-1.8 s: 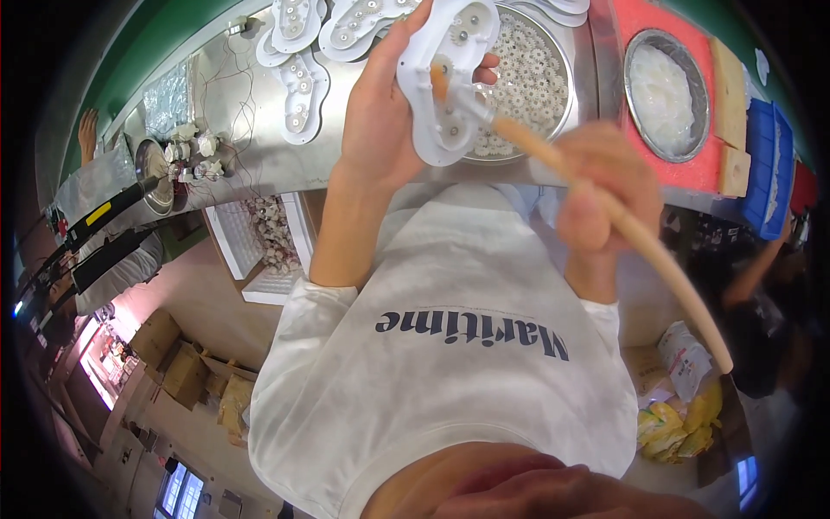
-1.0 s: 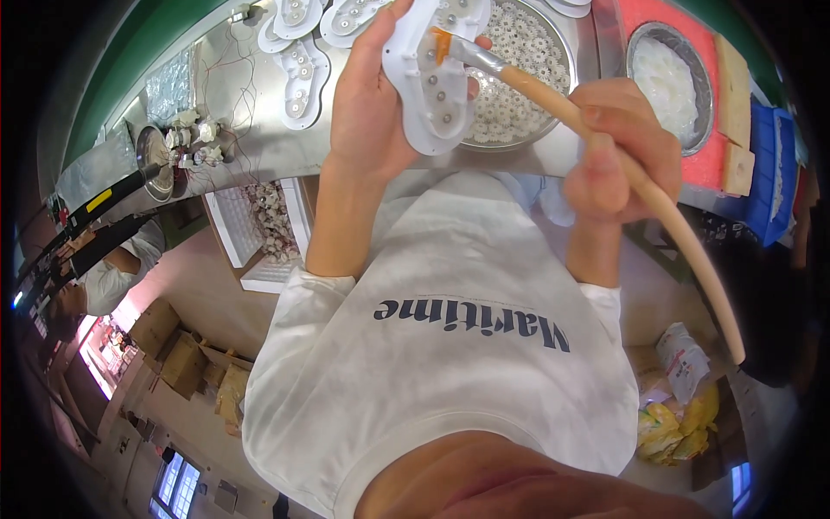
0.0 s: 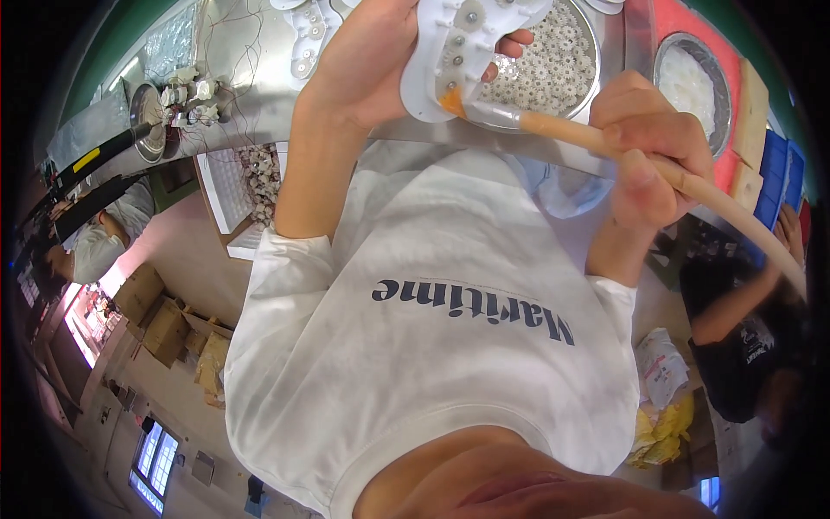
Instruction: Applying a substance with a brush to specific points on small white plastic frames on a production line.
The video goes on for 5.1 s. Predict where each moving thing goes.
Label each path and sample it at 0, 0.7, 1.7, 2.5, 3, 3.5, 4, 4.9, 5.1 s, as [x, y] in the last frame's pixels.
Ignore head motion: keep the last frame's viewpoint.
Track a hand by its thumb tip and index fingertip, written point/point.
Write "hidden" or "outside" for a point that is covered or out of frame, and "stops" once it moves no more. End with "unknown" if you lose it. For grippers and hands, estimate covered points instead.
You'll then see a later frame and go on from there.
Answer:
wooden-handled brush: [642, 158] [641, 149] [641, 175] [747, 224] [749, 202] [715, 201] [683, 199] [646, 207] [651, 200]
white plastic frame with gears: [462, 36] [464, 36] [470, 41] [557, 56] [564, 62] [572, 65] [553, 66] [519, 58] [520, 59]
left hand: outside outside outside [542, 1]/[579, 4] [559, 15]/[585, 10] [563, 18]/[593, 15] [538, 24]/[562, 1] [470, 3]/[553, 12] [473, 1]/[554, 13]
right hand: [615, 153]/[619, 138] [631, 159]/[623, 121] [605, 174]/[604, 137] [751, 206]/[744, 197] [744, 167]/[741, 162] [730, 216]/[728, 196] [681, 187]/[690, 171] [640, 177]/[651, 166] [646, 188]/[658, 163]

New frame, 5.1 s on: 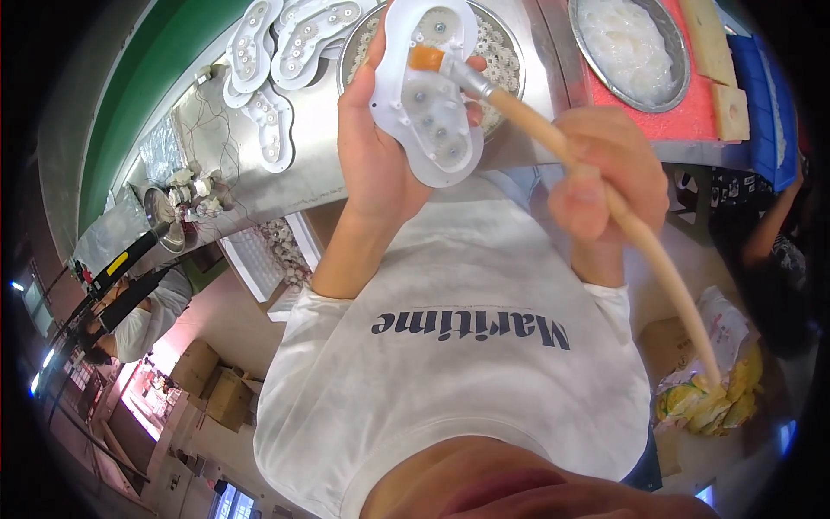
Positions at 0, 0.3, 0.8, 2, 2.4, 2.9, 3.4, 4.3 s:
wooden-handled brush: [590, 179] [562, 203] [593, 167] [647, 87] [559, 77] [463, 49] [518, 96] [504, 146]
small white motor with wires: hidden hidden hidden [231, 78] [234, 107] [246, 173] [371, 144] [383, 164]
small white gear: hidden hidden hidden hidden hidden hidden [413, 137] [396, 170]
left hand: [362, 57]/[444, 26] [357, 57]/[438, 24] [351, 59]/[433, 24] outside [221, 57]/[209, 60] [228, 174]/[241, 141] [388, 146]/[380, 119] [429, 187]/[403, 158]
right hand: [580, 169]/[586, 136] [551, 173]/[561, 157] [573, 171]/[577, 126] [679, 98]/[657, 74] [514, 61]/[516, 32] [443, 50]/[451, 34] [428, 121]/[449, 106] [409, 195]/[444, 166]

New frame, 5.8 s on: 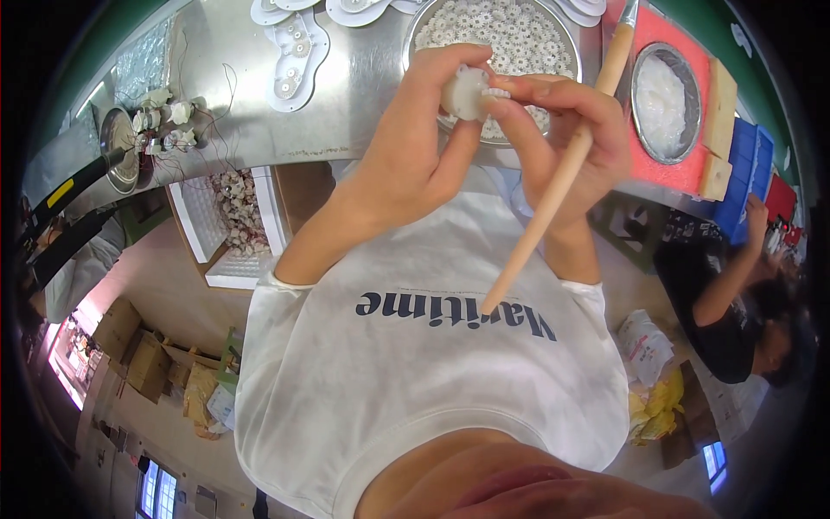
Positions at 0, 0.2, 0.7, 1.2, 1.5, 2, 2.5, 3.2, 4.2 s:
wooden-handled brush: [580, 143] [578, 144] [585, 147] [597, 149] [593, 161] [607, 161] [604, 176] [646, 146] [727, 225]
small white motor with wires: [464, 93] [464, 97] [463, 108] [463, 140] [457, 133] [449, 148] [459, 158] outside hidden
small white gear: [495, 95] [494, 95] [484, 101] [478, 135] [473, 134] [473, 141] [480, 145] hidden hidden
left hand: [469, 113]/[477, 53] [466, 114]/[480, 63] [464, 121]/[484, 76] [460, 145]/[496, 110] [454, 147]/[485, 103] [458, 151]/[476, 115] [479, 178]/[470, 120] outside unknown
right hand: [499, 108]/[543, 89] [499, 110]/[532, 95] [494, 112]/[545, 88] [492, 134]/[557, 111] [488, 135]/[565, 119] [484, 143]/[569, 126] [487, 150]/[563, 126] [582, 120]/[626, 121] [738, 242]/[713, 214]

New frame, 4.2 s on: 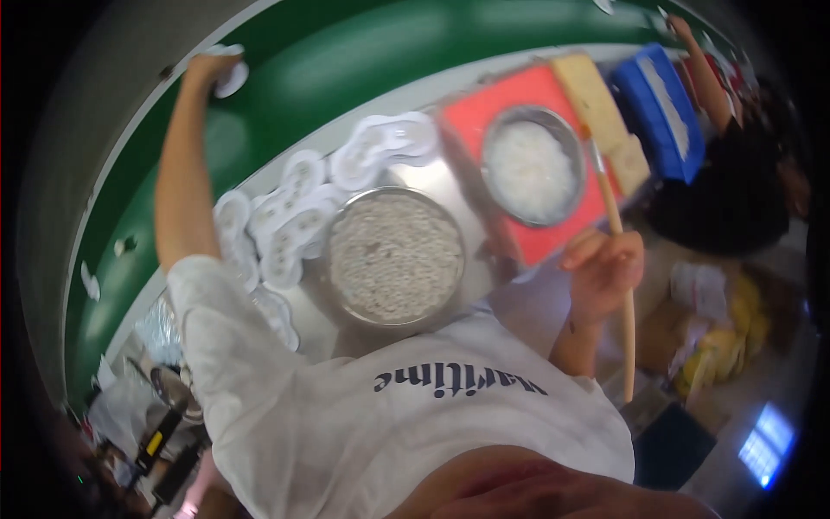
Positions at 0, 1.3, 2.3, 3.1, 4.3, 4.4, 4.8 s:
wooden-handled brush: [619, 253] [630, 198] [559, 284] [511, 337] [525, 322] [522, 313] [518, 335]
white plastic frame with gears: [228, 71] [411, 242] [423, 254] [397, 278] [370, 276] [378, 278] [365, 279]
left hand: [232, 62]/[220, 64] [371, 209]/[448, 207] [392, 226]/[448, 213] [351, 261]/[404, 226] [315, 265]/[373, 231] [316, 266]/[374, 233] [309, 277]/[369, 247]
right hand: [634, 263]/[603, 251] [599, 177]/[593, 172] [550, 271]/[546, 258] [491, 318]/[495, 307] [502, 311]/[491, 292] [502, 306]/[489, 283] [489, 325]/[480, 302]

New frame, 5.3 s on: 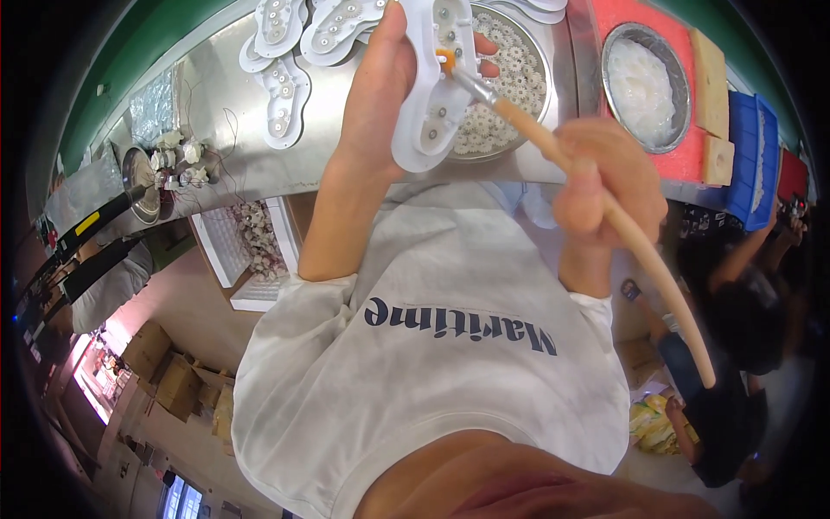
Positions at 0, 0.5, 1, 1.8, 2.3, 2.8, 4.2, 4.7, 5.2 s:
wooden-handled brush: [603, 197] [611, 184] [623, 187] [720, 186] [635, 146] [608, 158] [607, 161] [600, 162] [606, 150]
white plastic frame with gears: [434, 75] [426, 72] [441, 58] [483, 60] [468, 40] [433, 44] [406, 68] stops
left hand: [386, 5]/[473, 2] outside [372, 0]/outside [423, 1]/[488, 8] outside outside outside outside outside
right hand: [597, 156]/[585, 131] [610, 167]/[585, 137] [621, 161]/[602, 132] [716, 145]/[704, 141] [648, 129]/[627, 128] [608, 130]/[583, 132] [577, 139]/[571, 127] [583, 153]/[570, 135] [599, 145]/[585, 128]

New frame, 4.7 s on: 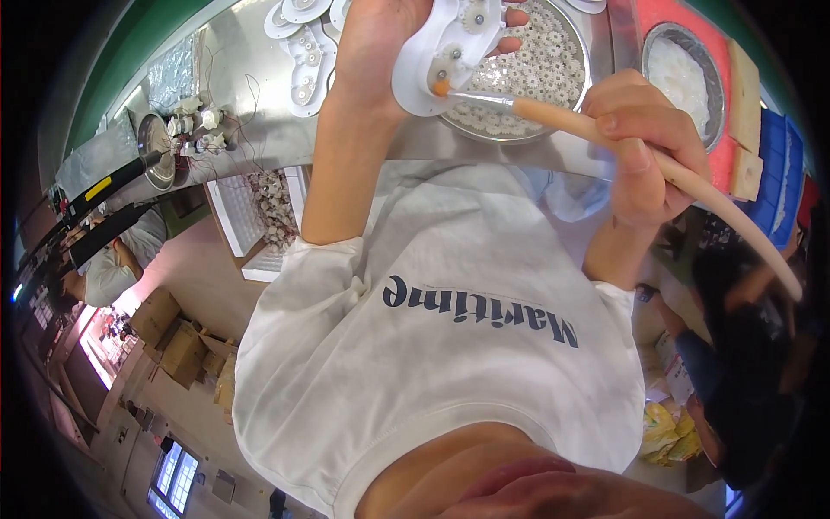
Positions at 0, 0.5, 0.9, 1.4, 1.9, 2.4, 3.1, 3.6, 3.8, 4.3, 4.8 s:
wooden-handled brush: [642, 153] [648, 142] [633, 137] [659, 180] [637, 156] [630, 168] [632, 76] [677, 74] [684, 81] [699, 93] [702, 114]
white plastic frame with gears: [451, 36] [454, 39] [454, 37] [469, 46] [456, 26] [456, 26] [364, 17] outside stops
right hand: [626, 142]/[613, 122] [640, 136]/[628, 117] [626, 125]/[615, 107] [623, 140]/[614, 125] [629, 133]/[612, 109] [616, 130]/[614, 110] [634, 55]/[609, 42] [691, 63]/[667, 54] [695, 66]/[674, 60] [715, 90]/[693, 75] [716, 117]/[695, 96]

